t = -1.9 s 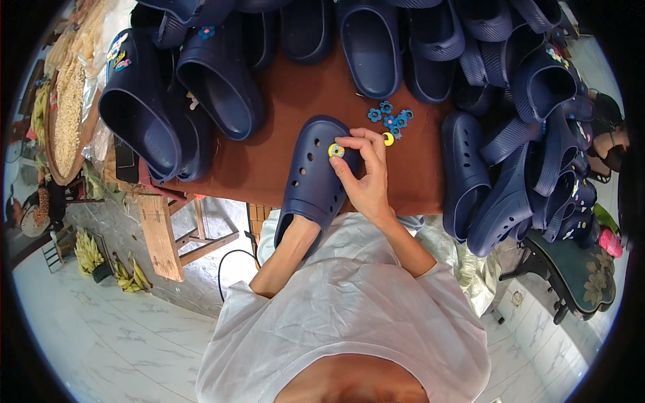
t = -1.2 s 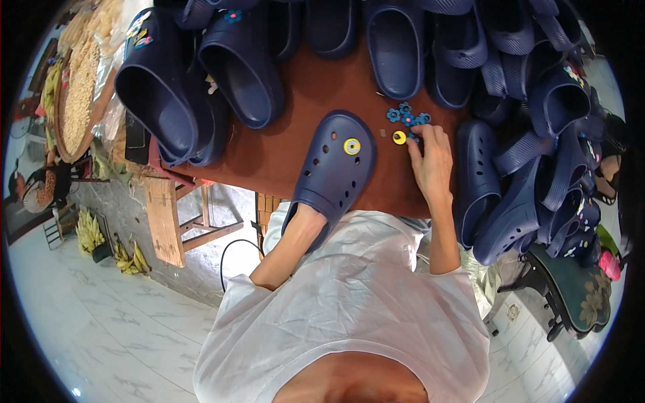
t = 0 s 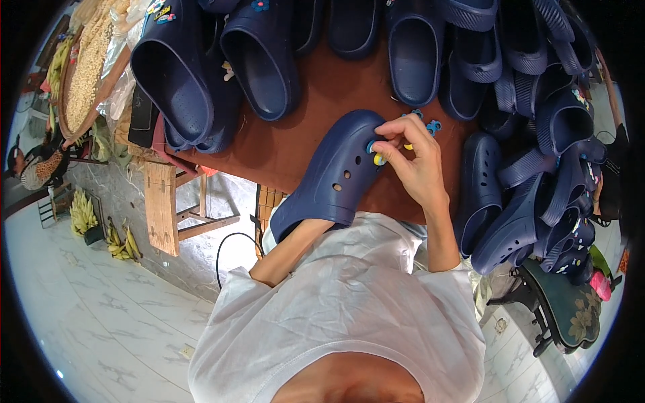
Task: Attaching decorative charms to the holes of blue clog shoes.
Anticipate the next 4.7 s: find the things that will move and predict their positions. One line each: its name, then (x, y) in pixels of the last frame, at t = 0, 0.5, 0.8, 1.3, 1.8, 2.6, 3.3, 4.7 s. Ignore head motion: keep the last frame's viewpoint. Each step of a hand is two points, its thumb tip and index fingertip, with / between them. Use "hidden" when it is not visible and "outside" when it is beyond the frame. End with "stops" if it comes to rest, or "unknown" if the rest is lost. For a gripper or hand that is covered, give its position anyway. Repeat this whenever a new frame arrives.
yellow donut charm: hidden hidden hidden hidden hidden (370, 144) (371, 142) (372, 162)
lollipop charm with pink bow: (372, 147) (370, 155) (366, 152) (358, 146) (357, 139) (356, 131) (356, 129) (383, 145)
yellow donut charm: (408, 146) (408, 146) (408, 146) (408, 146) (408, 146) (395, 158) (376, 162) (388, 155)
right hand: (374, 147)/(377, 136) (373, 154)/(382, 144) (369, 152)/(376, 144) (365, 148)/(372, 136) (424, 142)/(424, 133) (397, 163)/(403, 160) (377, 169)/(384, 158) (374, 169)/(376, 160)

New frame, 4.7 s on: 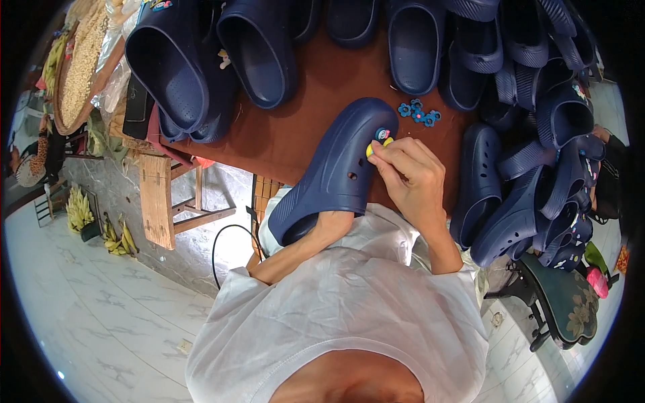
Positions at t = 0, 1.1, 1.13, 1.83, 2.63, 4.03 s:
yellow donut charm: (371, 151) hidden hidden (345, 137) stops
lollipop charm with pink bow: (383, 134) hidden hidden (354, 122) stops
yellow donut charm: (388, 143) (394, 155) (393, 155) (369, 136) stops
blue flower charm: (428, 120) (428, 120) (428, 120) (411, 135) (387, 155) (381, 151)
right hand: (374, 158)/(376, 148) (368, 163)/(393, 120) (367, 163)/(392, 120) (408, 131)/(417, 115) (392, 153)/(389, 146) (374, 160)/(390, 145)

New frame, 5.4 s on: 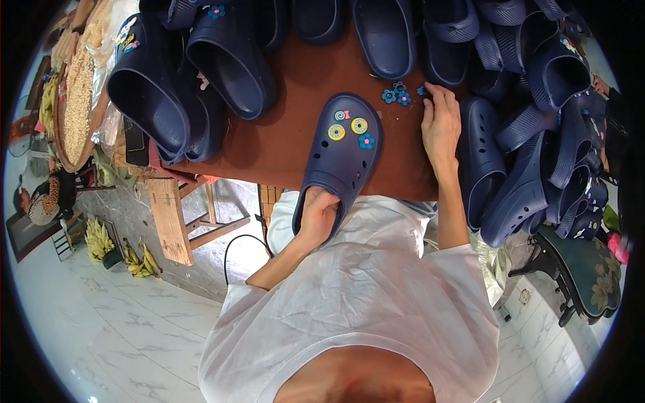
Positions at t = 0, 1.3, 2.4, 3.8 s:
navy blue clog: (340, 157) (335, 168) (324, 161) (336, 149)
lollipop charm with pink bow: (422, 91) (356, 161) (360, 151) (318, 134)
left hand: (330, 192)/(341, 170) (349, 181)/(351, 162) (347, 168)/(344, 149) (308, 153)/(323, 139)
right hand: (428, 101)/(426, 86) (365, 159)/(362, 149) (359, 150)/(359, 141) (422, 107)/(421, 96)

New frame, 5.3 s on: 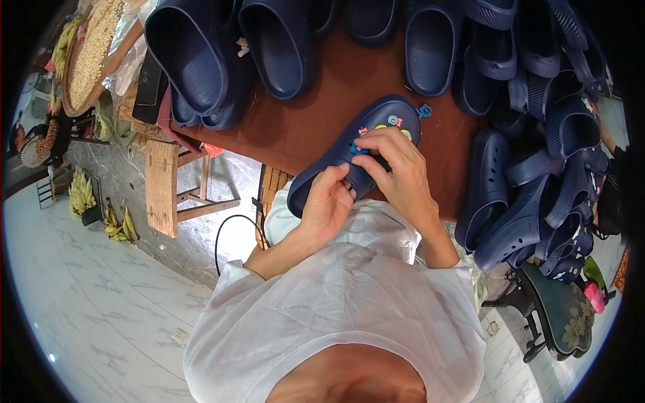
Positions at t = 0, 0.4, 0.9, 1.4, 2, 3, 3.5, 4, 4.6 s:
navy blue clog: (355, 153) (360, 155) (358, 160) (361, 164) (363, 160) (357, 197) (353, 196) (362, 166) (368, 160)
yellow donut charm: (381, 129) (380, 141) (382, 154) (379, 159) (366, 147) (397, 177) (395, 182) hidden hidden
lollipop charm with pink bow: (394, 121) (396, 133) (399, 145) (395, 149) (381, 135) (400, 163) (409, 177) hidden hidden
yellow donut charm: (405, 135) (405, 148) (405, 161) (401, 165) (391, 154) (414, 188) (409, 195) hidden hidden
blue flower charm: hidden hidden hidden (393, 182) (390, 170) (410, 199) (400, 206) hidden hidden
lollipop charm with pink bow: (362, 134) (361, 144) (364, 155) (360, 158) (347, 148) (384, 171) (381, 178) (393, 151) hidden
blue flower charm: (358, 150) (355, 155) (351, 161) (352, 165) (339, 158) (310, 115) (351, 136) (397, 165) (367, 166)
left hand: (342, 162)/(356, 156) (343, 158)/(356, 156) (343, 163)/(354, 165) (346, 160)/(355, 162) (338, 150)/(345, 150) (360, 180)/(373, 176) (360, 190)/(372, 191) (369, 172)/(381, 177) (362, 169)/(369, 170)
right hand: (359, 159)/(361, 139) (356, 171)/(356, 154) (365, 186)/(359, 163) (391, 183)/(393, 170) (403, 156)/(417, 132) (364, 136)/(358, 123) (329, 117)/(327, 111) (404, 161)/(402, 151) (379, 169)/(379, 160)

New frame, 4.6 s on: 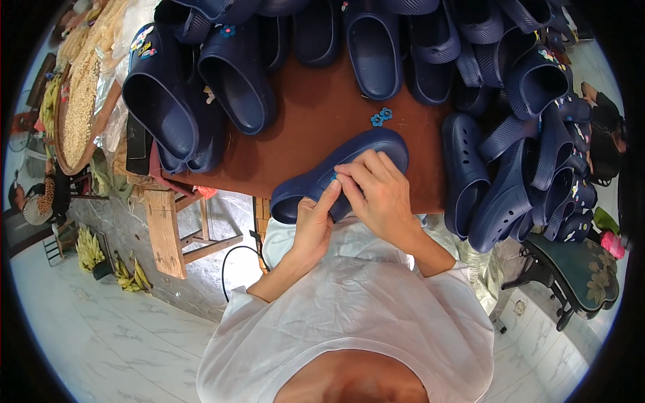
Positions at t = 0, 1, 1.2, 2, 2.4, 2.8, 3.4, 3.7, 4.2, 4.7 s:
navy blue clog: (338, 173) (339, 179) (339, 180) (333, 160) (326, 164) (329, 164) (331, 165) (333, 166) (332, 165) (332, 160)
yellow donut charm: hidden (365, 171) (367, 169) (341, 136) (343, 133) (338, 133) (340, 135) (342, 140) (334, 136) (335, 131)
lollipop charm with pink bow: hidden (378, 159) (383, 159) (351, 124) (353, 121) (346, 120) (348, 121) (349, 125) (341, 120) (341, 117)
yellow donut charm: hidden hidden (386, 174) (362, 137) (364, 135) (359, 132) (361, 133) (363, 137) (357, 132) (355, 128)
blue flower charm: hidden (378, 188) (382, 187) (365, 153) (365, 151) (364, 147) (365, 149) (366, 153) (361, 148) (362, 142)
lollipop charm with pink bow: hidden (348, 171) (351, 168) (325, 140) (328, 136) (324, 138) (325, 141) (326, 146) (319, 144) (322, 139)
blue flower charm: (335, 178) (335, 177) (335, 174) (315, 150) (317, 145) (314, 149) (316, 153) (316, 159) (311, 156) (313, 151)
blue flower charm: (377, 120) (377, 120) (377, 120) (382, 123) (387, 157) (361, 168) (361, 170) (362, 174) (358, 168) (360, 162)
left hand: (333, 183)/(342, 182) (334, 175)/(341, 174) (336, 173)/(343, 175) (306, 151)/(321, 149) (343, 179)/(337, 164) (347, 181)/(345, 164) (347, 185)/(343, 171) (347, 193)/(339, 174) (348, 198)/(336, 173) (352, 191)/(340, 166)
right hand: (347, 179)/(344, 170) (374, 175)/(373, 163) (396, 159)/(401, 137) (380, 127)/(382, 117) (381, 161)/(391, 155) (364, 175)/(368, 167) (360, 174)/(374, 151) (359, 177)/(376, 139) (355, 171)/(370, 133) (386, 120)/(390, 104)

